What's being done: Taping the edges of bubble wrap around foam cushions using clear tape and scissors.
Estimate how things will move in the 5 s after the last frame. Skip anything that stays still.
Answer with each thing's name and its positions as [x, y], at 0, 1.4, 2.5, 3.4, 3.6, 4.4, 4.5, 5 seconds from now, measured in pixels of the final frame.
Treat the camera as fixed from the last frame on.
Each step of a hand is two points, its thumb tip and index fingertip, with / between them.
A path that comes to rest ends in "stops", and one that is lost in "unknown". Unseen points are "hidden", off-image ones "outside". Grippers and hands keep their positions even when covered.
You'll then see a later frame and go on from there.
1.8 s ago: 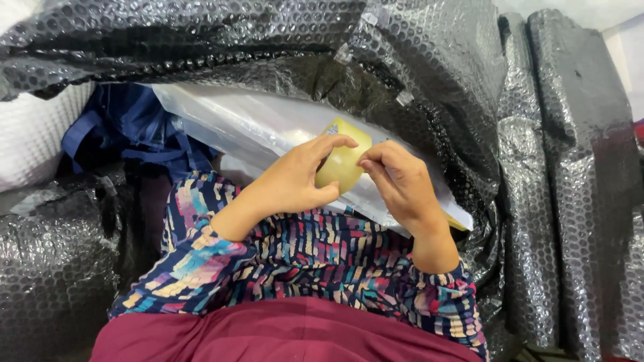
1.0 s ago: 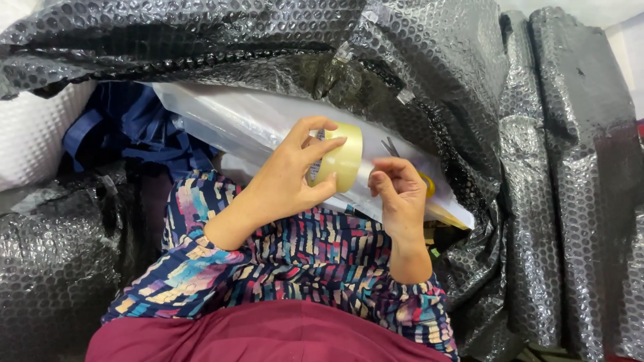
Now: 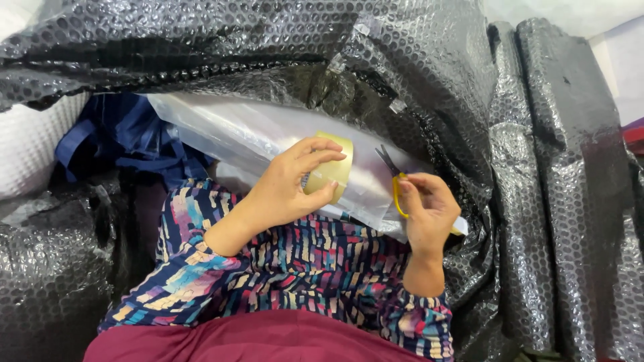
roll of clear tape: [328, 168] [329, 169] [341, 170] [346, 164] [345, 159] stops
left hand: [335, 185]/[343, 159] [337, 186]/[345, 156] [332, 191]/[354, 140] [338, 182]/[352, 132] [335, 179]/[341, 120] [340, 175]/[342, 153] [339, 173]/[343, 152] [331, 181]/[346, 140]
right hand: [398, 183]/[406, 179] [425, 215]/[431, 221] [348, 194]/[361, 169] [361, 159]/[353, 159] [351, 176]/[365, 150] [349, 178]/[352, 170] [349, 178]/[353, 168] [359, 171]/[358, 159]

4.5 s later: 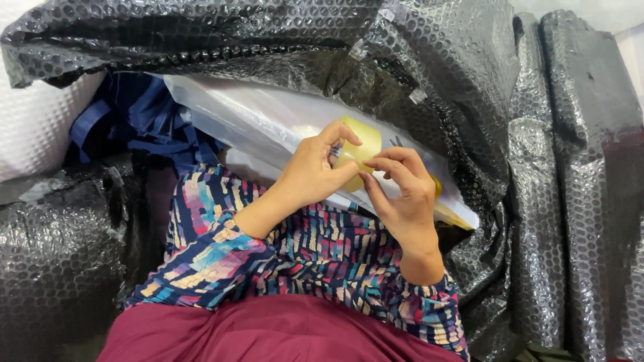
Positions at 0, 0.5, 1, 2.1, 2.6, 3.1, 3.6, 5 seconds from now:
left hand: [350, 165]/[355, 144] [342, 173]/[360, 132] [352, 179]/[369, 136] [347, 160]/[362, 139] [358, 173]/[373, 131] [354, 172]/[368, 129] [351, 173]/[371, 133] [354, 180]/[373, 141]
right hand: [361, 170]/[365, 161] [371, 164]/[371, 152] [361, 159]/[363, 157] [369, 170]/[381, 143] [373, 164]/[374, 161] [377, 163]/[375, 157] [367, 158]/[368, 159] [367, 169]/[374, 164]

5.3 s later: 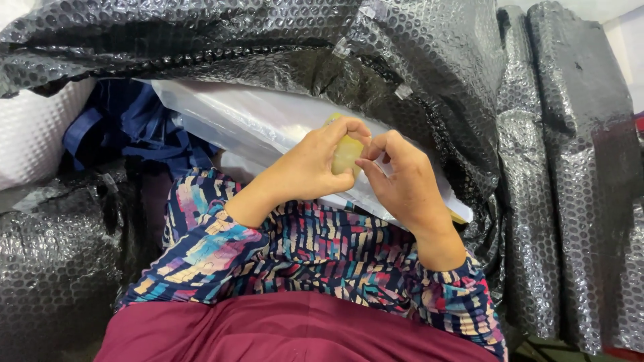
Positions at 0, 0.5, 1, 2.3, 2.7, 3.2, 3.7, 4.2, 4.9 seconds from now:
left hand: [346, 176]/[367, 135] [342, 177]/[360, 143] [336, 169]/[349, 141] [331, 183]/[344, 140] [332, 178]/[342, 145] [331, 171]/[336, 149] [338, 156]/[331, 153] [331, 159]/[335, 141] [322, 151]/[328, 141]
right hand: [359, 162]/[371, 162] [366, 157]/[363, 152] [370, 147]/[372, 140] [338, 172]/[350, 158] [337, 169]/[349, 156] [356, 166]/[358, 157] [356, 158]/[350, 148] [347, 166]/[351, 149] [344, 167]/[345, 151]

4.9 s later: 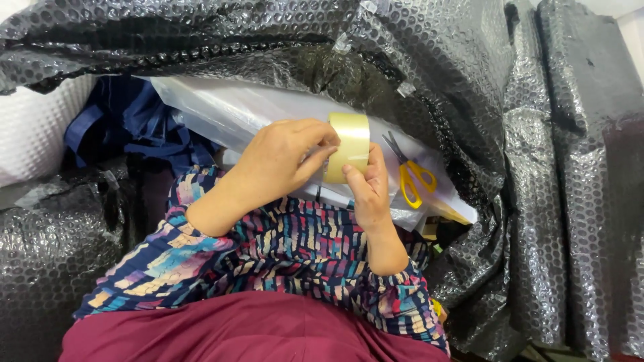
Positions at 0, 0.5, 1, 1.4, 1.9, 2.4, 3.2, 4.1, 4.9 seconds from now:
left hand: [328, 149]/[334, 139] [346, 165]/[346, 149] [343, 163]/[349, 153] [345, 160]/[348, 131] [342, 168]/[347, 133] [340, 153]/[347, 130] [348, 145]/[351, 143] [359, 133]/[344, 129] [362, 153]/[372, 119]
right hand: [350, 165]/[352, 149] [353, 165]/[349, 149] [360, 167]/[360, 144] [362, 159]/[364, 151] [364, 156]/[364, 156] [369, 151]/[361, 147] [366, 150]/[363, 149] [371, 129]/[370, 125] [369, 145]/[381, 106]

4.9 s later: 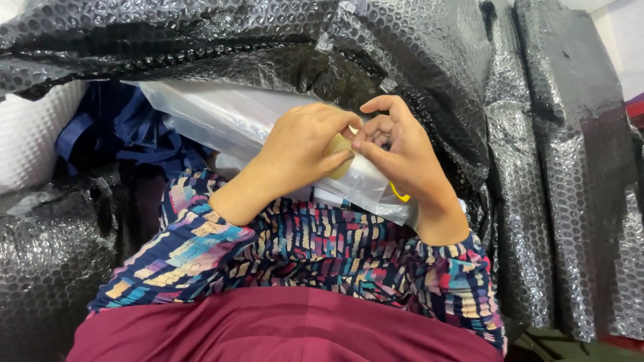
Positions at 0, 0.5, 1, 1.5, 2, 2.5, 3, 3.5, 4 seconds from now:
yellow-handled scissors: [395, 176] [392, 162] [392, 162] [401, 169] [395, 175] [387, 162] stops
left hand: [349, 155]/[356, 122] [348, 143]/[348, 136] [349, 133]/[351, 125] [355, 129]/[352, 126] [358, 129]/[356, 123] [360, 130]/[358, 124] [362, 129]/[358, 126] [360, 126]/[356, 124] [347, 115]/[351, 112]
right hand: [354, 147]/[364, 110] [399, 177]/[407, 173] [395, 185]/[402, 182] [407, 197]/[408, 168] [405, 199]/[403, 164] [397, 187]/[397, 153] [397, 182]/[393, 153] [402, 181]/[395, 157] [393, 186]/[403, 180]

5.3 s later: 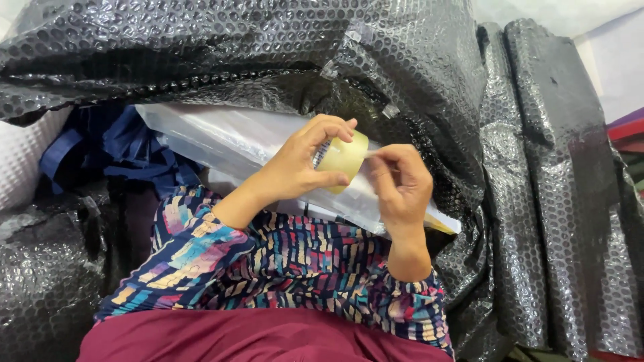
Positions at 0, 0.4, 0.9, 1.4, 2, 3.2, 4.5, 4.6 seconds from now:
roll of clear tape: [340, 159] [339, 157] [438, 157] [533, 153] [497, 166] stops
cushion wrapped in black bubble wrap: [285, 48] [285, 48] [285, 48] [285, 48] [285, 48] [286, 6] outside outside
left hand: [353, 182]/[351, 142] [344, 162]/[322, 122] [434, 181]/[423, 135] [504, 196]/[522, 169] [290, 119]/[294, 105] [177, 62]/[146, 49] outside outside
right hand: [375, 155]/[374, 153] [382, 183]/[380, 157] [447, 222]/[439, 184] [583, 164]/[562, 149] [536, 138]/[538, 137] [236, 113]/[224, 83] [230, 114]/[222, 83] [231, 113]/[223, 81]

